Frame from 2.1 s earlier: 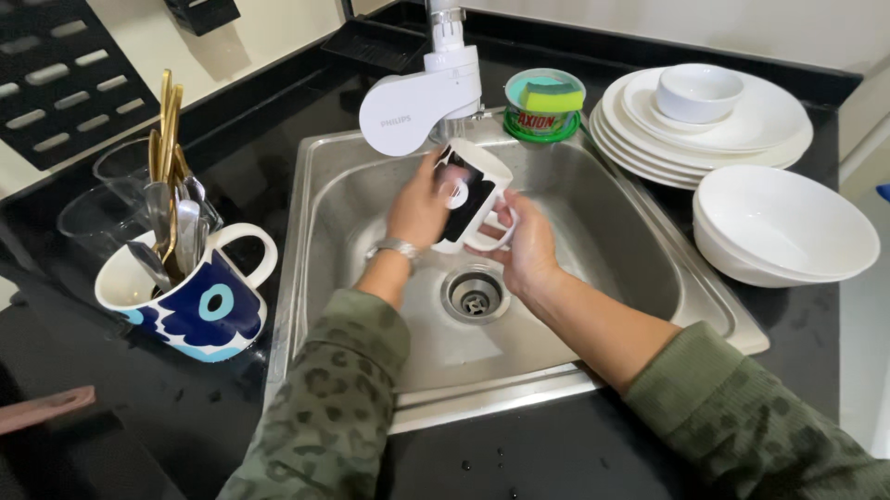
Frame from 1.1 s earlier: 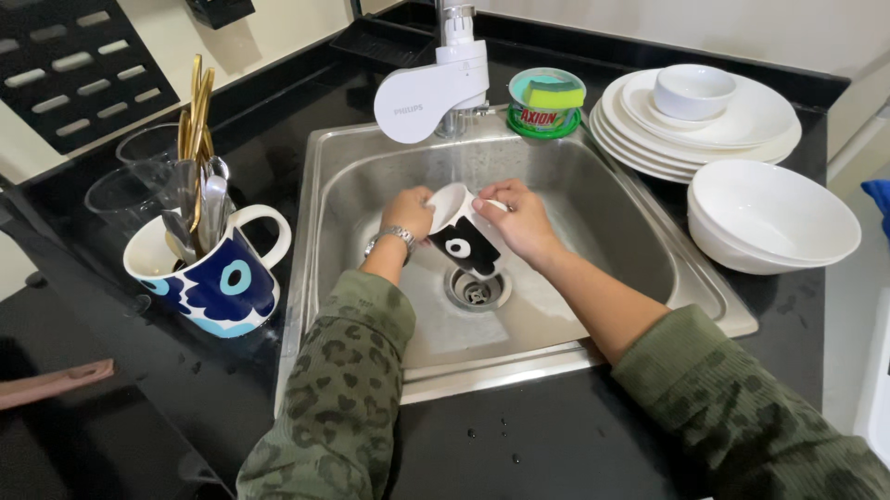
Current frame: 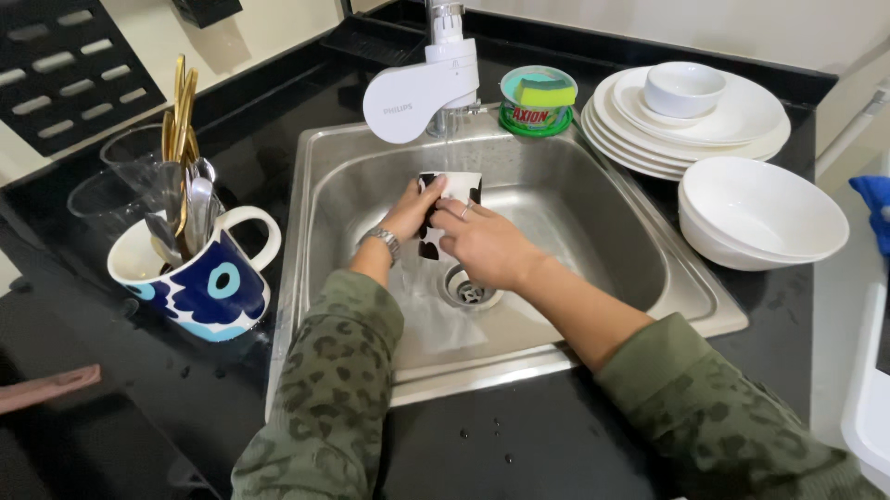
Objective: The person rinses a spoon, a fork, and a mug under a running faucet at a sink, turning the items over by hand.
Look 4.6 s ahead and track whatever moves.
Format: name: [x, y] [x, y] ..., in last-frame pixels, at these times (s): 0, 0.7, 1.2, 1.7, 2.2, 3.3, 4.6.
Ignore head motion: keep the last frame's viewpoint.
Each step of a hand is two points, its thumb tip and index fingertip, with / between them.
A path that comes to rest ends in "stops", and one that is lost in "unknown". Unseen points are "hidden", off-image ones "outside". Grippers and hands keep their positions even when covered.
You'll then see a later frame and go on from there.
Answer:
black and white floral mug: [448, 211] [442, 214] [458, 193] [463, 181] [477, 166] [456, 220] [446, 193]
left hand: [452, 175]/[431, 183] [448, 173]/[459, 173] [463, 168]/[477, 163] [456, 162]/[463, 140] [466, 186]/[464, 141] [487, 222]/[442, 162] [474, 211]/[422, 158]
right hand: [445, 256]/[450, 252] [438, 255]/[440, 253] [443, 242]/[446, 239] [451, 234]/[453, 229] [456, 223]/[463, 213] [490, 197]/[492, 221] [495, 199]/[501, 184]

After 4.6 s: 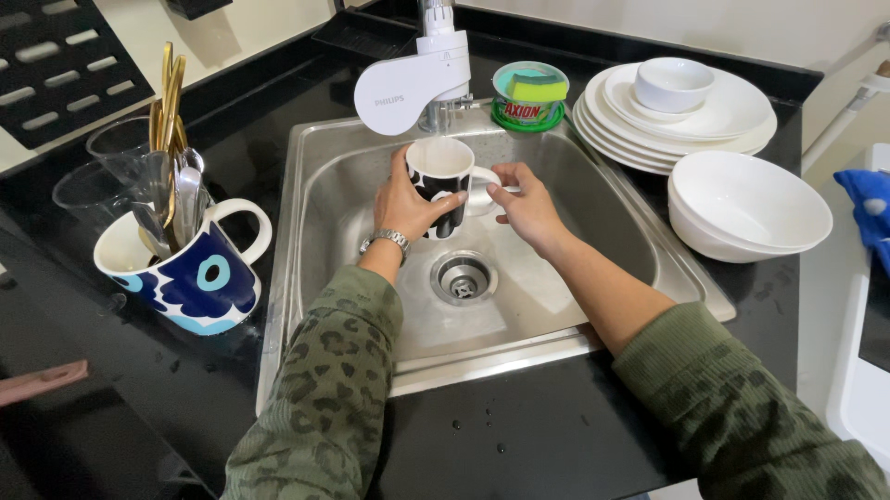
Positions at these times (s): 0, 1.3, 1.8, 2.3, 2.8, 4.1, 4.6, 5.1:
black and white floral mug: [441, 186] [464, 199] [466, 188] [471, 192] [446, 194] [440, 190] [430, 182] [453, 200]
left hand: [468, 204]/[417, 151] [452, 155]/[446, 147] [460, 179]/[453, 151] [451, 182]/[455, 169] [474, 223]/[434, 147] [434, 269]/[431, 247] [437, 269]/[416, 230] [433, 283]/[422, 250]
right hand: [489, 193]/[495, 178] [510, 211]/[496, 182] [505, 209]/[488, 223] [506, 214]/[500, 197] [482, 215]/[483, 175] [453, 217]/[472, 209] [439, 232]/[455, 224] [475, 190]/[489, 201]

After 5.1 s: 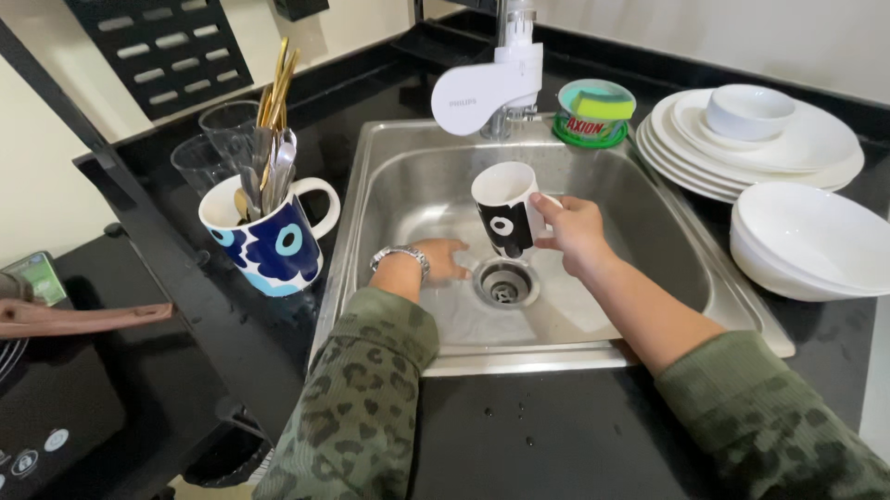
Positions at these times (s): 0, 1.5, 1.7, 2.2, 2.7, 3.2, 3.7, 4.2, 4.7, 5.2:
black and white floral mug: [508, 208] [488, 210] [487, 212] [461, 226] [468, 246] [462, 244] [466, 231] [464, 230] [530, 235] [590, 248]
left hand: [478, 285]/[470, 253] [480, 275]/[464, 232] [498, 255]/[468, 214] [479, 232]/[448, 183] [484, 254]/[465, 211] [478, 254]/[464, 206] [486, 236]/[460, 187] [475, 224]/[447, 199] [510, 285]/[499, 256] [508, 268]/[500, 247]
right hand: [530, 200]/[542, 213] [504, 228]/[520, 223] [510, 216]/[520, 224] [531, 181]/[525, 208] [532, 98]/[535, 91] [527, 82]/[529, 93] [526, 171]/[533, 209] [491, 197]/[502, 226] [525, 264]/[543, 266] [578, 298]/[586, 300]

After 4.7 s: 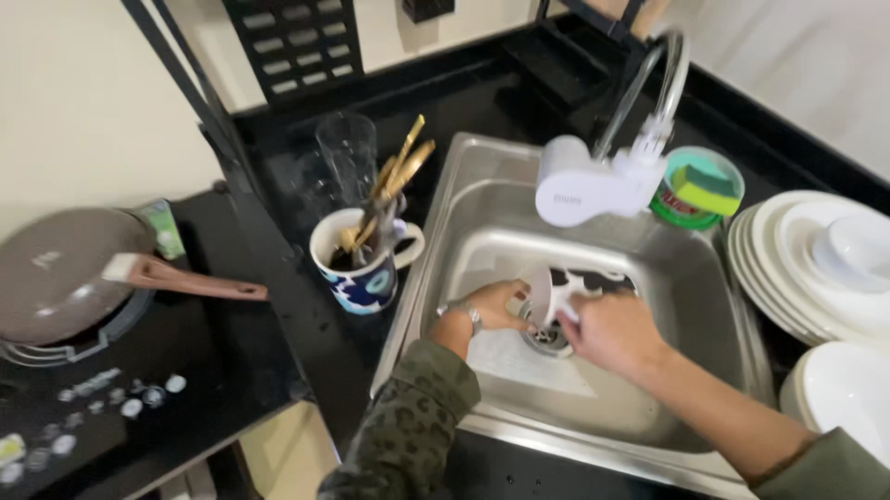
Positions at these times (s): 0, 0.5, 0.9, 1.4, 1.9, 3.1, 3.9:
black and white floral mug: [577, 296] [632, 325] [574, 330] [547, 309] [555, 328] [553, 338] [553, 339]
left hand: [545, 338]/[541, 298] [547, 320]/[545, 295] [523, 323]/[521, 298] [525, 351]/[510, 299] [532, 375]/[523, 312] [553, 392]/[528, 312] [553, 392]/[529, 314]
right hand: [565, 325]/[582, 328] [607, 371]/[614, 374] [605, 339]/[610, 334] [580, 327]/[580, 339] [582, 358]/[582, 369] [583, 361]/[587, 376] [584, 361]/[588, 377]

